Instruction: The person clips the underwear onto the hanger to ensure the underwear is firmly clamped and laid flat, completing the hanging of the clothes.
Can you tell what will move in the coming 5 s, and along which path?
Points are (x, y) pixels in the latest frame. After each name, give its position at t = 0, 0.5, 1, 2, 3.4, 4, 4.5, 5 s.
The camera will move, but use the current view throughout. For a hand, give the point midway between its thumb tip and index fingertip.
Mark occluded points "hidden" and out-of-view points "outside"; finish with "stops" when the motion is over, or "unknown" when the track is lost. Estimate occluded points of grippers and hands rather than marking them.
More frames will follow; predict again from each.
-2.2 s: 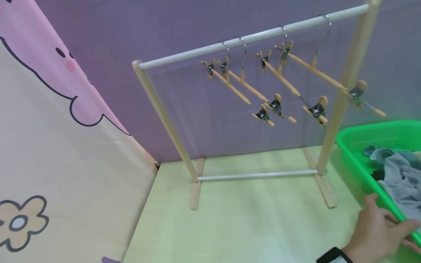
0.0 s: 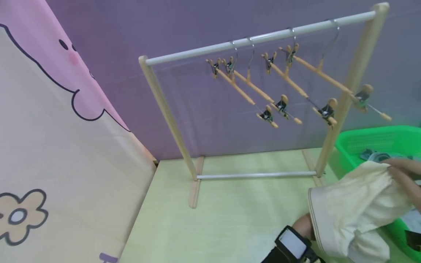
cream boxer underwear: (355, 208) (336, 211) (321, 220) (298, 221) (291, 234) (277, 227) (274, 229) hidden
right hand: (383, 158) (378, 173) (357, 187) (302, 208) (354, 201) (313, 189) (306, 196) unknown

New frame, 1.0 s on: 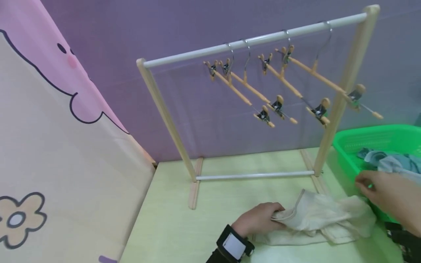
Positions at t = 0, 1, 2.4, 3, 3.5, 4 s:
cream boxer underwear: (319, 219) (296, 220) (289, 233) (276, 227) (273, 229) hidden
left hand: (288, 221) (269, 205) (217, 206) (229, 197) (226, 195) unknown
right hand: (354, 186) (300, 207) (351, 200) (311, 188) (305, 195) unknown

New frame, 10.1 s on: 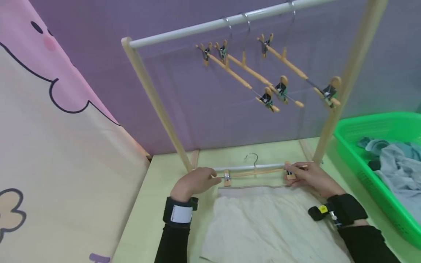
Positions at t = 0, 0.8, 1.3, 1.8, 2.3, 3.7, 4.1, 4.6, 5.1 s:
cream boxer underwear: (271, 224) (271, 224) (271, 224) (282, 222) (280, 223) (279, 218) (279, 218) (278, 218) (269, 221)
left hand: (223, 179) (293, 162) (296, 169) (295, 167) (295, 165) (294, 163) (297, 167) (275, 163) (224, 172)
right hand: (287, 168) (290, 168) (290, 170) (305, 178) (305, 188) (297, 170) stops

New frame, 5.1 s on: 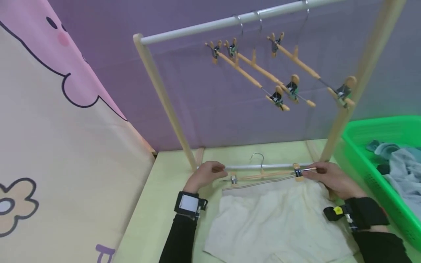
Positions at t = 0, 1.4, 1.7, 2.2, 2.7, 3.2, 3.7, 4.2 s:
cream boxer underwear: (275, 221) (267, 227) (267, 227) (268, 227) (267, 228) (267, 227) (268, 223) (272, 220)
wooden clip hanger: (262, 176) (268, 177) (269, 177) (271, 174) (272, 175) (272, 174) (269, 173) (266, 174)
left hand: (229, 171) (232, 191) (232, 187) (239, 181) (237, 181) (236, 173) stops
right hand: (304, 171) (237, 179) (233, 176) (236, 168) (237, 166) (236, 165) (246, 159) (290, 160)

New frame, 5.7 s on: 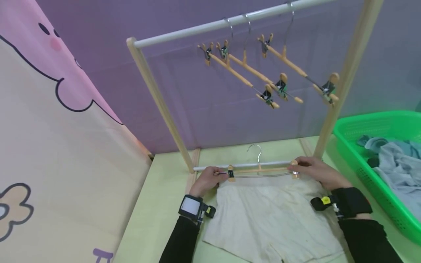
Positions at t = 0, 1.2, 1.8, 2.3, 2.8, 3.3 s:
cream boxer underwear: (270, 218) (271, 216) (267, 206) (272, 194) (278, 172) (293, 154)
wooden clip hanger: (261, 171) (260, 171) (259, 167) (266, 152) (276, 134) (288, 117)
left hand: (228, 176) (196, 136) (178, 127) (184, 135) stops
right hand: (291, 169) (287, 168) (289, 165) (298, 151) (310, 139) (325, 129)

